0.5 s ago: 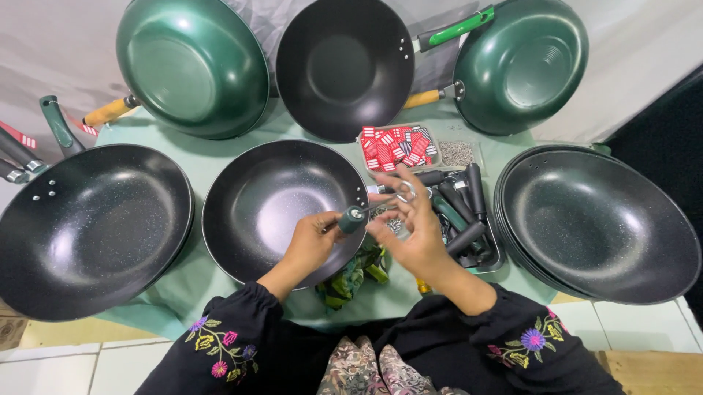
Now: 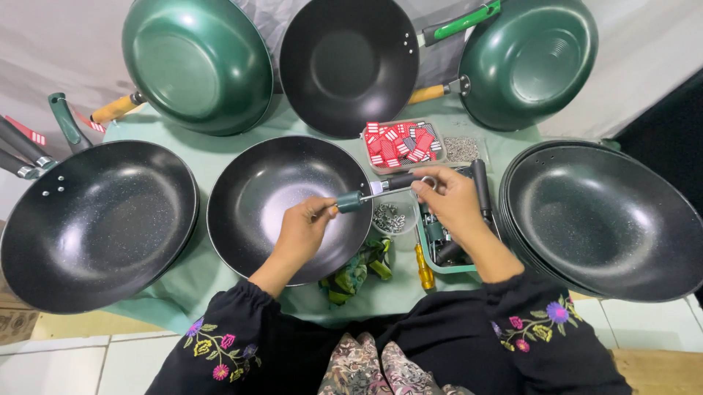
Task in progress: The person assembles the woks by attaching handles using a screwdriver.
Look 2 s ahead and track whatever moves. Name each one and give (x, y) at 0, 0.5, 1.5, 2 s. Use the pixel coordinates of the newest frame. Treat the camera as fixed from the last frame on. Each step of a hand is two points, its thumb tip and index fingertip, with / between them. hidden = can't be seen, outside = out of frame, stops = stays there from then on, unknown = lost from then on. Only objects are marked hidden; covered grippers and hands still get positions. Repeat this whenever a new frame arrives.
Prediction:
dark green handle end cap: (348, 202) (359, 221) (386, 182) (330, 198)
long metal eye bolt: (395, 191) (334, 203) (365, 185) (374, 188)
left hand: (334, 210)/(338, 203) (328, 200)/(325, 187) (326, 211)/(323, 193) (322, 201)/(317, 198)
right hand: (414, 184)/(417, 172) (371, 219)/(359, 219) (412, 172)/(413, 165) (405, 177)/(404, 166)

